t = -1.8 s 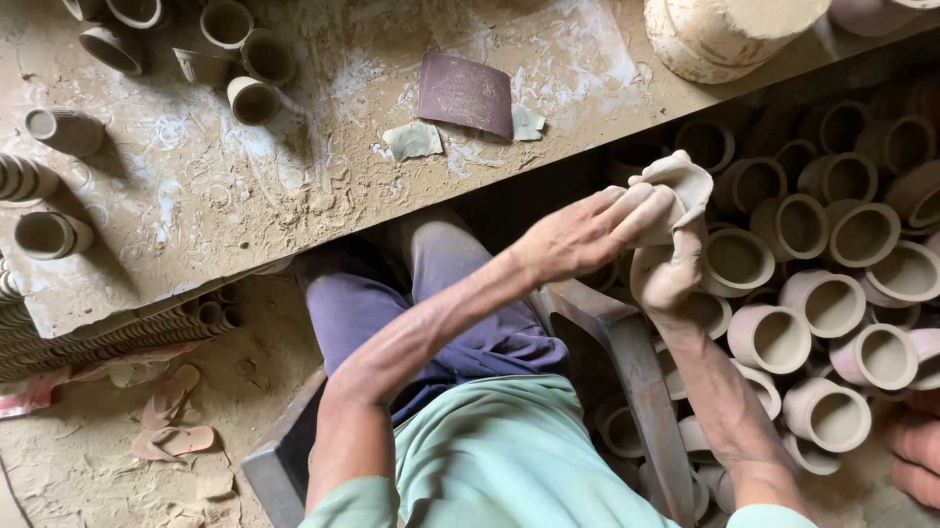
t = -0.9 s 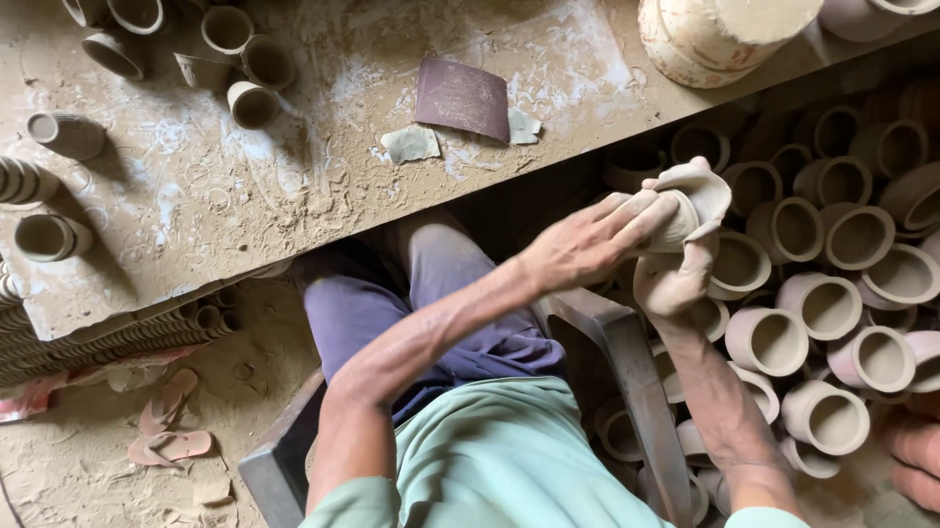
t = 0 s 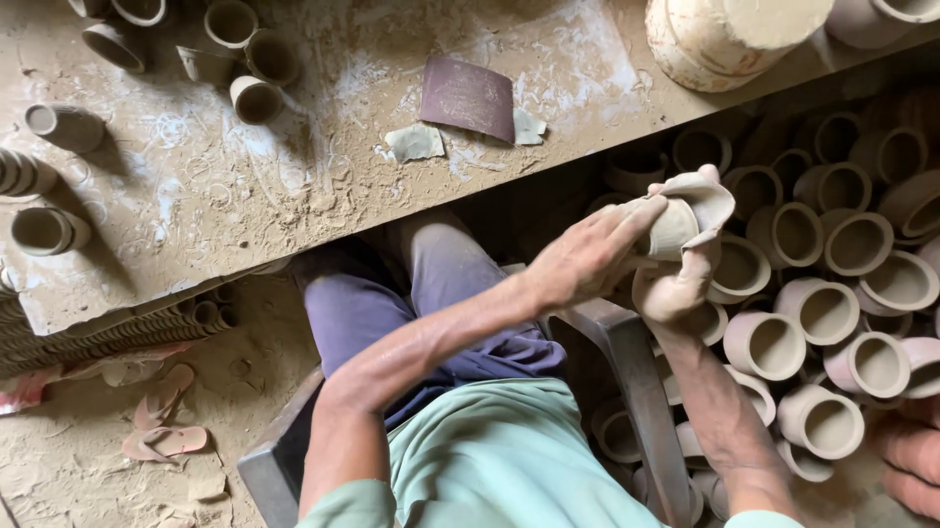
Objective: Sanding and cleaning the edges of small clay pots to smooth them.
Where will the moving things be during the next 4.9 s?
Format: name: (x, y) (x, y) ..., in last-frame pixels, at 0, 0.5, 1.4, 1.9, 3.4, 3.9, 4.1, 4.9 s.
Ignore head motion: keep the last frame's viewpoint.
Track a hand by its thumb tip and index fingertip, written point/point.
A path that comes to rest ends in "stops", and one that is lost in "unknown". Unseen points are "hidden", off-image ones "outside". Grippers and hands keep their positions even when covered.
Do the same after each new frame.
small ribbed clay cup: (670, 227) (669, 219) (688, 220) (682, 235) (674, 229) (670, 213) (665, 198) (595, 205)
worn gray sandpaper piece: (703, 202) (694, 184) (729, 198) (719, 210) (715, 216) (695, 188) (685, 185) (693, 205)
left hand: (653, 264)/(661, 200) (651, 258)/(650, 190) (661, 245)/(656, 182) (670, 275)/(671, 197) (675, 246)/(679, 214) (632, 238)/(678, 198) (652, 235)/(673, 169) (564, 176)/(610, 208)
right hand: (706, 241)/(698, 175) (704, 220)/(671, 184) (729, 234)/(718, 174) (722, 244)/(703, 188) (658, 269)/(721, 187) (721, 215)/(680, 187) (693, 221)/(661, 182) (708, 229)/(691, 219)

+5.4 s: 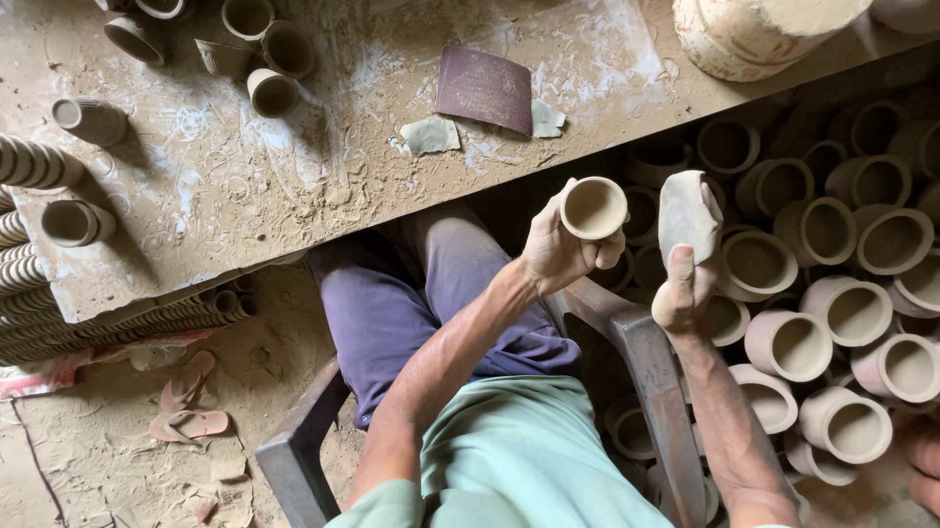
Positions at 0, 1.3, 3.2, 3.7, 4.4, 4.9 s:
small ribbed clay cup: (593, 210) (612, 205) (616, 223) (596, 204) (605, 205) (592, 175)
worn gray sandpaper piece: (687, 216) (684, 209) (661, 220) (638, 214) (640, 186) (629, 190)
left hand: (569, 176)/(617, 217) (582, 191)/(618, 198) (627, 249)/(628, 227) (603, 232)/(604, 210) (609, 227)/(614, 208) (601, 205)/(613, 204)
right hand: (684, 248)/(687, 199) (712, 223)/(686, 191) (664, 273)/(658, 269) (645, 235)/(640, 168) (639, 222)/(628, 168) (641, 215)/(610, 212)

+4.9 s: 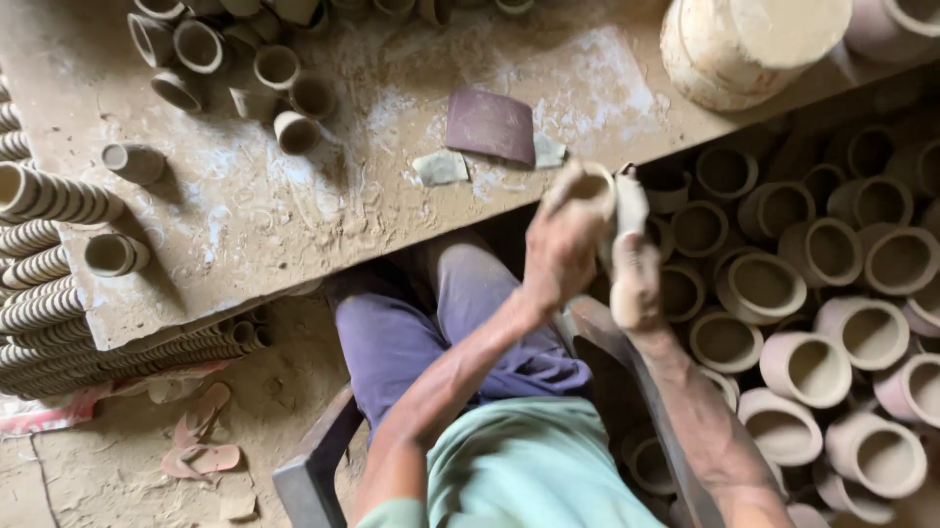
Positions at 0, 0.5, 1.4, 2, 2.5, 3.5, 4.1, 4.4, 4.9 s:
small ribbed clay cup: (592, 195) (601, 210) (607, 207) (608, 217) (589, 208) (588, 201) (598, 208) (599, 213) (589, 201)
worn gray sandpaper piece: (629, 210) (650, 192) (640, 184) (638, 181) (638, 208) (625, 216) (643, 199) (646, 198) (639, 185)
left hand: (602, 222)/(613, 220) (583, 222)/(603, 214) (604, 236)/(609, 214) (609, 237)/(616, 229) (577, 226)/(593, 208) (590, 225)/(591, 202) (602, 235)/(616, 211) (610, 238)/(616, 221) (578, 220)/(592, 218)
right hand: (641, 232)/(613, 231) (673, 217)/(643, 235) (638, 228)/(603, 226) (646, 212)/(608, 208) (660, 228)/(630, 199) (628, 237)/(599, 208) (649, 235)/(603, 225) (644, 231)/(605, 225) (650, 230)/(639, 209)

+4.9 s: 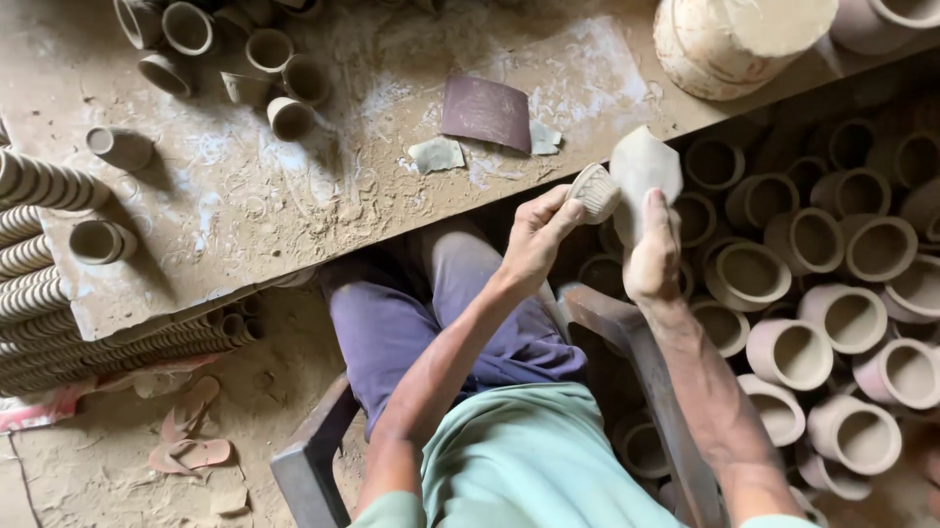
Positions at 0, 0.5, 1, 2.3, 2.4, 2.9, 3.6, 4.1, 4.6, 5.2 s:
small ribbed clay cup: (593, 194) (589, 186) (595, 189) (591, 165) (616, 202) (590, 210) (593, 197) (580, 185) (601, 208) (591, 188)
worn gray sandpaper piece: (643, 179) (610, 218) (623, 187) (639, 191) (664, 181) (662, 197) (622, 237) (608, 211) (629, 189) (602, 227)
left hand: (583, 212)/(596, 211) (576, 203)/(596, 189) (583, 203)/(597, 191) (603, 198)/(602, 203) (621, 221)/(616, 213) (569, 222)/(591, 203) (574, 210)/(594, 198) (579, 206)/(584, 198) (591, 221)/(595, 207) (579, 208)/(591, 193)
right hand: (654, 223)/(643, 203) (599, 246)/(615, 191) (605, 220)/(622, 164) (646, 209)/(620, 216) (648, 213)/(618, 202) (660, 242)/(667, 209) (615, 260)/(621, 210) (600, 227)/(608, 174) (637, 213)/(630, 243) (598, 253)/(608, 201)

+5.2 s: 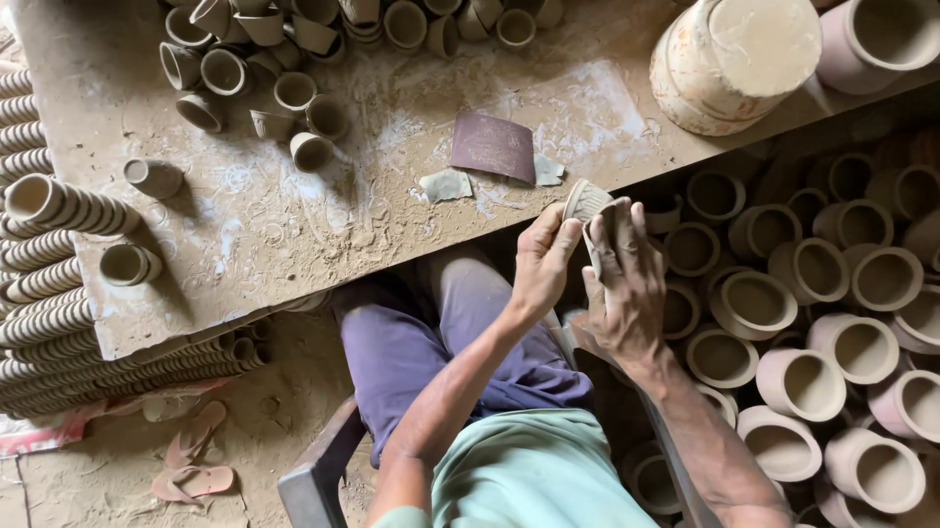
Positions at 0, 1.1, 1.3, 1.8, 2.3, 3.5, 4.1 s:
small ribbed clay cup: (587, 204) (583, 218) (578, 213) (605, 241) (593, 234) (590, 218) (609, 224)
worn gray sandpaper piece: (599, 239) (644, 208) (644, 217) (637, 202) (677, 201) (636, 243) (639, 221)
left hand: (577, 222)/(588, 209) (561, 217)/(583, 207) (555, 216)/(581, 200) (594, 244)/(598, 235) (582, 247)/(598, 238) (585, 240)/(596, 218) (599, 253)/(607, 226)
right hand: (596, 264)/(604, 214) (648, 231)/(631, 246) (640, 238)/(625, 218) (625, 240)/(616, 240) (692, 215)/(662, 192) (633, 259)/(638, 219) (639, 242)/(618, 214)

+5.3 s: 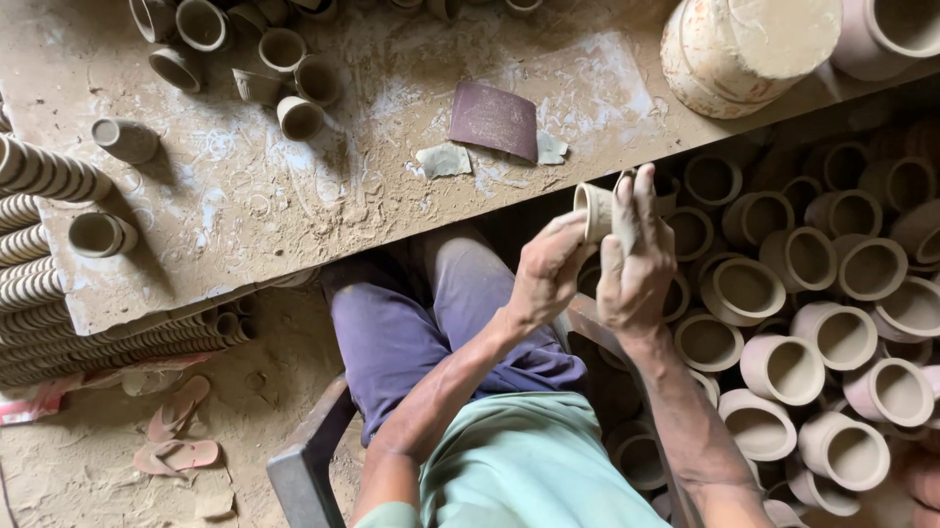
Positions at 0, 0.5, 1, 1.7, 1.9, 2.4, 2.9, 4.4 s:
small ribbed clay cup: (595, 211) (590, 201) (590, 193) (592, 194) (595, 194) (577, 181) (570, 165) (574, 177)
worn gray sandpaper piece: (624, 214) (626, 221) (609, 233) (638, 216) (631, 229) (602, 213) (597, 198) (600, 190)
left hand: (589, 241)/(600, 222) (589, 230)/(599, 210) (582, 223)/(589, 199) (588, 221)/(594, 197) (581, 218)/(590, 199) (579, 211)/(581, 185) (572, 196)/(569, 176) (573, 201)/(576, 181)
right hand: (616, 237)/(628, 189) (632, 238)/(619, 200) (604, 253)/(619, 205) (643, 231)/(645, 179) (632, 240)/(637, 186) (594, 233)/(605, 183) (589, 218)/(597, 170) (591, 210)/(598, 157)

